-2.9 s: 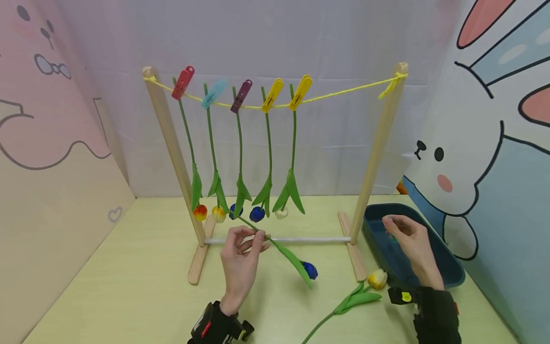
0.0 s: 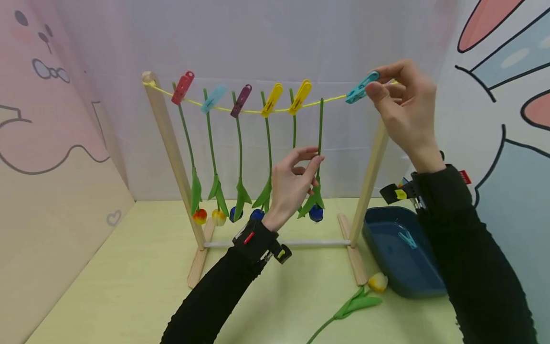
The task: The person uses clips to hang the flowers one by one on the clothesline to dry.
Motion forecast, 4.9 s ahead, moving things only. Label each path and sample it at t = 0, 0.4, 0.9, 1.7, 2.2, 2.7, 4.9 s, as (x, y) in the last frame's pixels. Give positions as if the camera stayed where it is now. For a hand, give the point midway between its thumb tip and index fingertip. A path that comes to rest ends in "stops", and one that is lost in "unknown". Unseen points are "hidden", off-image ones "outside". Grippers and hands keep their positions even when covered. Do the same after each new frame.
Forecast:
blue artificial tulip: (319, 164) (319, 156) stops
teal clothespin: (362, 88) (348, 87) (337, 91) (332, 96) stops
left hand: (314, 160) (319, 147) (321, 143) (321, 142) (322, 143) (313, 174) (299, 302)
right hand: (365, 81) (354, 75) (342, 76) (336, 81) (332, 82) (365, 115) (396, 235)

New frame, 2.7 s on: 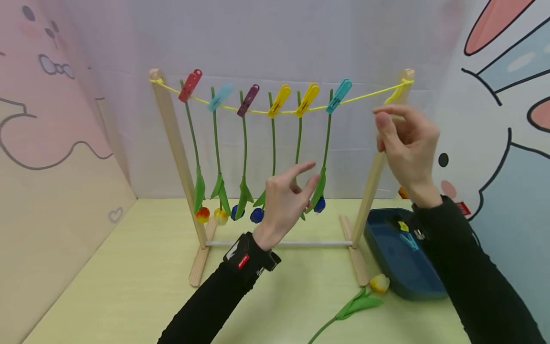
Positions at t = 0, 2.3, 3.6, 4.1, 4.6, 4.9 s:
yellow-white artificial tulip: (339, 315) (339, 315) (338, 317) (329, 309) (326, 306) (326, 305)
light blue clothespin: (409, 240) hidden (376, 224) (381, 223) (386, 223) (386, 221)
left hand: (318, 174) (302, 303) (312, 330) (306, 322) (299, 318) (298, 315)
right hand: (373, 116) (399, 237) (369, 216) (371, 218) (375, 215) (377, 212)

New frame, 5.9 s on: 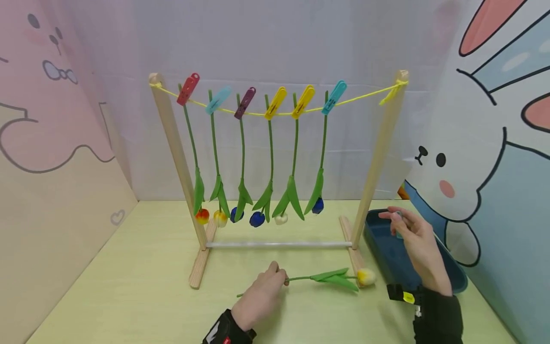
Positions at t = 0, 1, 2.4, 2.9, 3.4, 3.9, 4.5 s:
yellow-white artificial tulip: (308, 278) (292, 246) (264, 227) (260, 237) (266, 233) (289, 224) (312, 212)
light blue clothespin: (397, 226) (398, 227) (394, 224) (393, 223) (393, 219) (387, 211) (399, 174)
left hand: (281, 288) (273, 252) (253, 228) (247, 228) (262, 233) (286, 228) (313, 213)
right hand: (386, 209) (388, 210) (383, 212) (382, 211) (386, 209) (386, 205) (398, 165)

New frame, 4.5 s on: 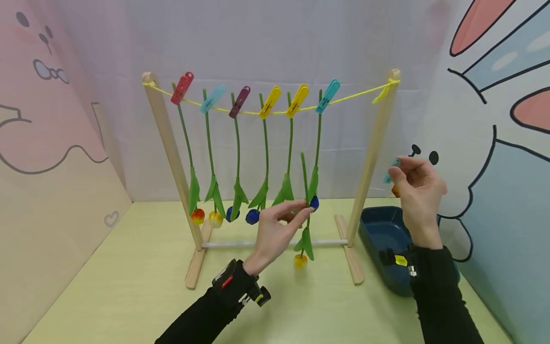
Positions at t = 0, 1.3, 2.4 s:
yellow-white artificial tulip: (308, 210) (344, 157) (347, 153)
light blue clothespin: (393, 172) (374, 84) (359, 89)
left hand: (308, 211) (346, 150) (349, 142)
right hand: (392, 163) (386, 60) (363, 66)

